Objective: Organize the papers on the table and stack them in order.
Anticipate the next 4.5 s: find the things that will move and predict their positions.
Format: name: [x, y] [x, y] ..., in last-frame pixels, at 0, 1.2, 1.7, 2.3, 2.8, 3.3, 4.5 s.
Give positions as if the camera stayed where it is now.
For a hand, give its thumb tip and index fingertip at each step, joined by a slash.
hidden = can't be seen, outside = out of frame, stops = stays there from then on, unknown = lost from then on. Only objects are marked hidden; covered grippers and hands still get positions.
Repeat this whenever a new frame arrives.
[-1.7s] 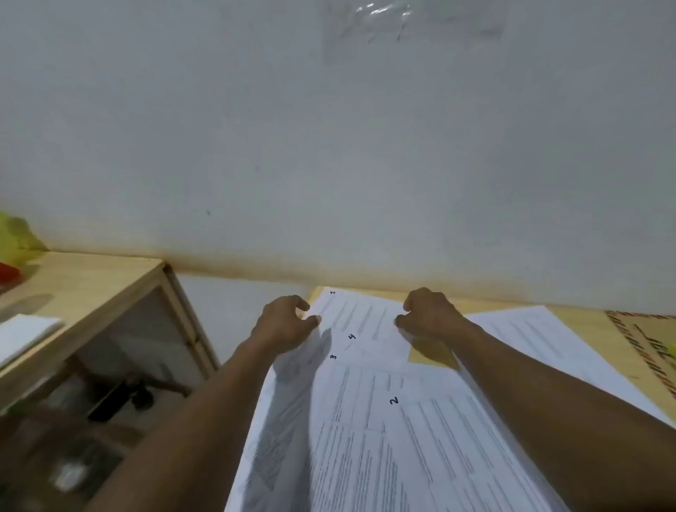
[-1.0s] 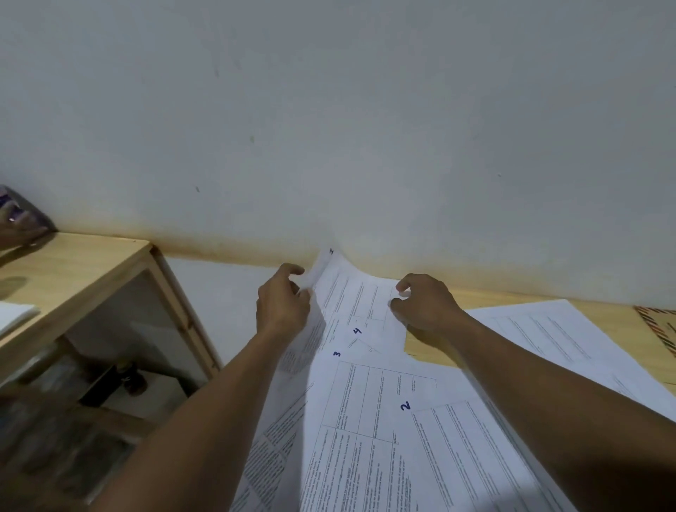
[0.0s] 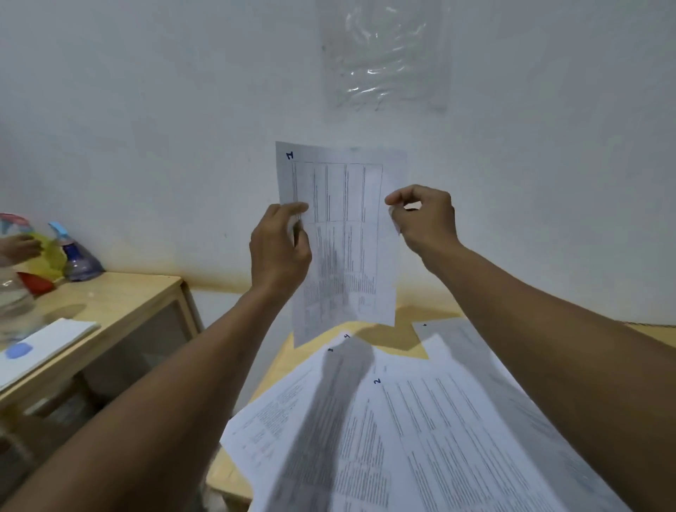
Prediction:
printed paper sheet marked 1: [342, 238] [407, 368] [429, 381] [423, 385] [327, 410] [326, 438] [333, 405]
printed paper sheet marked 2: [465, 454] [479, 473] [507, 375] [520, 404] [362, 488] hidden hidden
printed paper sheet marked 3: [338, 438] [338, 438] [338, 438] [338, 438] [338, 438] [413, 443] [414, 396]
left hand: [296, 225]/[303, 206] [355, 346]/[359, 335] [387, 335]/[388, 323] [384, 342]/[382, 327] [281, 370]/[283, 350] [284, 388]/[289, 369] [320, 354]/[319, 329]
right hand: [398, 208]/[387, 205] [469, 376]/[480, 361] [479, 279]/[467, 276] [464, 302]/[462, 285] [424, 377]/[416, 367] [395, 395]/[407, 356] [398, 316]/[401, 279]

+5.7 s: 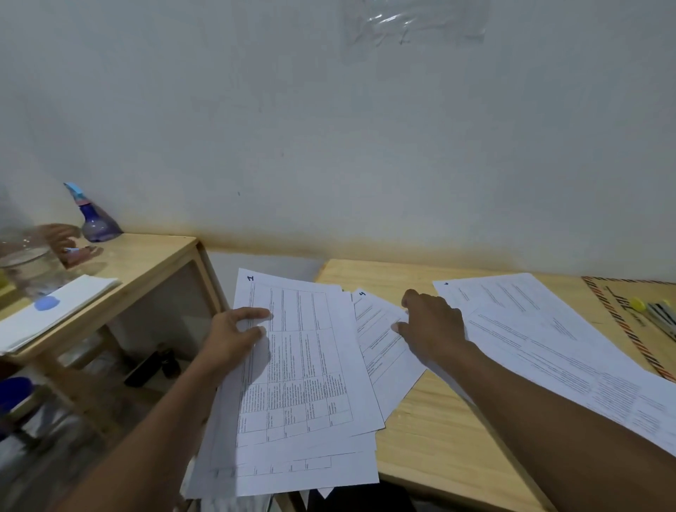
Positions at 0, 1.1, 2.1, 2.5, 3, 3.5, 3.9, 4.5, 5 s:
printed paper sheet marked 1: [296, 357] [349, 368] [337, 323] [325, 349] [384, 333] [438, 344] [438, 348] [464, 338] [482, 346]
printed paper sheet marked 3: [306, 467] hidden [380, 422] [351, 456] [412, 412] [481, 476] [476, 481] hidden hidden
printed paper sheet marked 4: [380, 348] [442, 336] [293, 240] [301, 257] [350, 255] [407, 253] [407, 252] hidden hidden
printed paper sheet marked 5: [570, 380] [570, 380] [570, 380] [570, 380] [570, 380] [673, 452] [671, 460] outside hidden
left hand: [262, 327]/[272, 314] [324, 312]/[329, 301] [285, 297]/[294, 288] [281, 311]/[288, 304] [340, 307]/[346, 289] [390, 308]/[395, 289] [392, 310]/[397, 289] [411, 304]/[415, 282] [431, 302]/[435, 288]
right hand: [396, 320]/[408, 307] [433, 286]/[433, 297] [380, 283]/[384, 257] [379, 299]/[372, 294] [469, 311]/[470, 306] [508, 347]/[526, 325] [504, 343]/[533, 329] [512, 280]/[520, 270] [520, 273]/[526, 264]

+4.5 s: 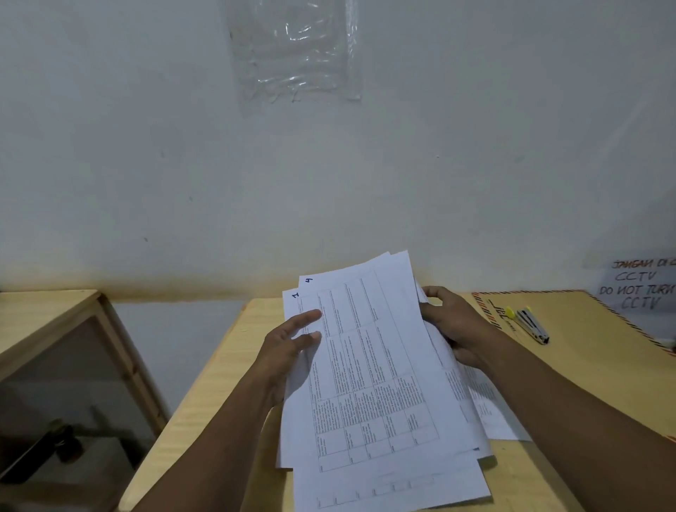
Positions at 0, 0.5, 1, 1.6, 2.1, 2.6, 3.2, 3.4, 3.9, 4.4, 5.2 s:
printed paper sheet marked 1: [370, 364] [386, 370] [331, 391] [342, 376] [373, 370] [384, 383] [424, 378] [426, 375] [430, 379] [435, 319] [411, 329]
printed paper sheet marked 6: [491, 406] [491, 406] [438, 367] [420, 353] [466, 377] [465, 369] [520, 396] [524, 391] hidden hidden hidden
left hand: [320, 338]/[323, 316] [339, 333]/[342, 319] [302, 350]/[305, 338] [316, 320]/[318, 303] [339, 327]/[344, 311] [336, 345]/[342, 332] [378, 335]/[383, 321] [381, 335]/[386, 320] [387, 337]/[396, 323] [390, 295]/[379, 283] [360, 283]/[346, 259]
right hand: [402, 306]/[411, 295] [408, 298]/[416, 289] [437, 345]/[459, 328] [425, 330]/[429, 309] [425, 329]/[429, 307] [430, 330]/[439, 323] [461, 341]/[472, 321] [460, 333]/[468, 316] [467, 336]/[465, 321] [437, 246]/[449, 200] [441, 274]/[428, 276]

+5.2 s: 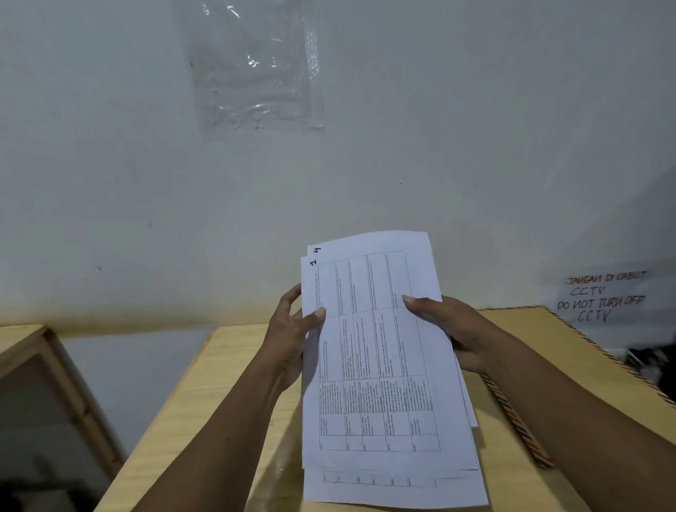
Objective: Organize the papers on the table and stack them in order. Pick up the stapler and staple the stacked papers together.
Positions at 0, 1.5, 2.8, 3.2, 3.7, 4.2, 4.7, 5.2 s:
printed paper sheet marked 1: [378, 357] [358, 363] [365, 307] [369, 307] [368, 340] [399, 401] [411, 409] [407, 335]
left hand: [326, 311]/[312, 286] [314, 319]/[308, 305] [329, 316]/[331, 307] [330, 323]/[320, 305] [313, 290]/[312, 292] [364, 320]/[364, 323] [363, 312]/[366, 324] [352, 255]/[355, 257]
right hand: [405, 301]/[394, 302] [389, 323]/[390, 304] [408, 317]/[397, 317] [416, 319]/[404, 313] [420, 334]/[411, 311] [385, 269]/[376, 270] [382, 290]/[366, 292] [377, 234]/[352, 224]

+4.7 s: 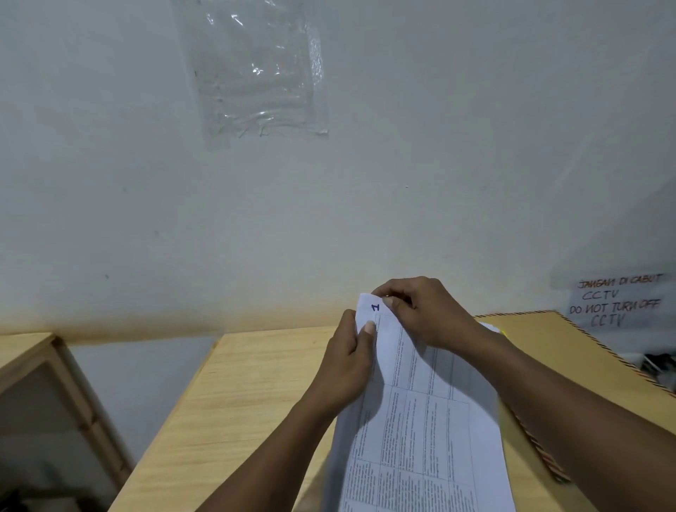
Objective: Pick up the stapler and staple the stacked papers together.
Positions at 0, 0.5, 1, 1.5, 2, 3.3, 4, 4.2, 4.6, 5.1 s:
printed paper sheet marked 1: [420, 420] [416, 344] [411, 342] [398, 324] [420, 340] [434, 469] [431, 455] [419, 444] [413, 439] [412, 434]
small silver and yellow stapler: hidden hidden hidden hidden hidden hidden [465, 308] [438, 299] [413, 321] [380, 303]
left hand: [370, 320]/[373, 331] [358, 262]/[361, 264] [340, 266]/[343, 268] [338, 269]/[341, 270] [339, 262]/[350, 270] [370, 373]/[376, 379] [367, 359]/[374, 366] [356, 353]/[362, 360] [347, 344]/[356, 349] [350, 334]/[359, 340]
right hand: [389, 297]/[373, 299] [384, 241]/[358, 231] [371, 245]/[346, 233] [360, 241]/[335, 226] [358, 248]/[325, 229] [475, 338]/[484, 333] [470, 312]/[466, 305] [447, 304]/[448, 295] [402, 300]/[406, 312] [394, 266]/[393, 274]

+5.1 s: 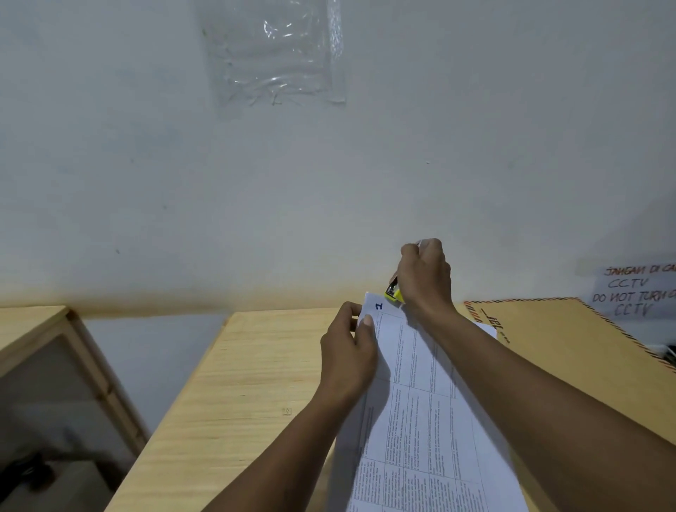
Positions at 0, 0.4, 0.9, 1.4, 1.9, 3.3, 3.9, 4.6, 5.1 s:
small silver and yellow stapler: [397, 285] [392, 273] [400, 269] [392, 281] [393, 270] [404, 335] [400, 338] stops
left hand: [364, 316]/[374, 322] [357, 313]/[367, 317] [363, 310]/[372, 315] [367, 312]/[375, 320] [363, 314]/[369, 328] [370, 353]/[366, 347] [369, 353]/[365, 348] [464, 346]/[458, 334] [626, 497]/[581, 419]
right hand: [413, 246]/[411, 255] [375, 269]/[392, 264] [383, 274]/[381, 273] [376, 287]/[379, 288] [374, 271]/[379, 274] [407, 339]/[393, 329] [400, 345]/[387, 337] [505, 345]/[505, 327] [579, 388]/[577, 372]

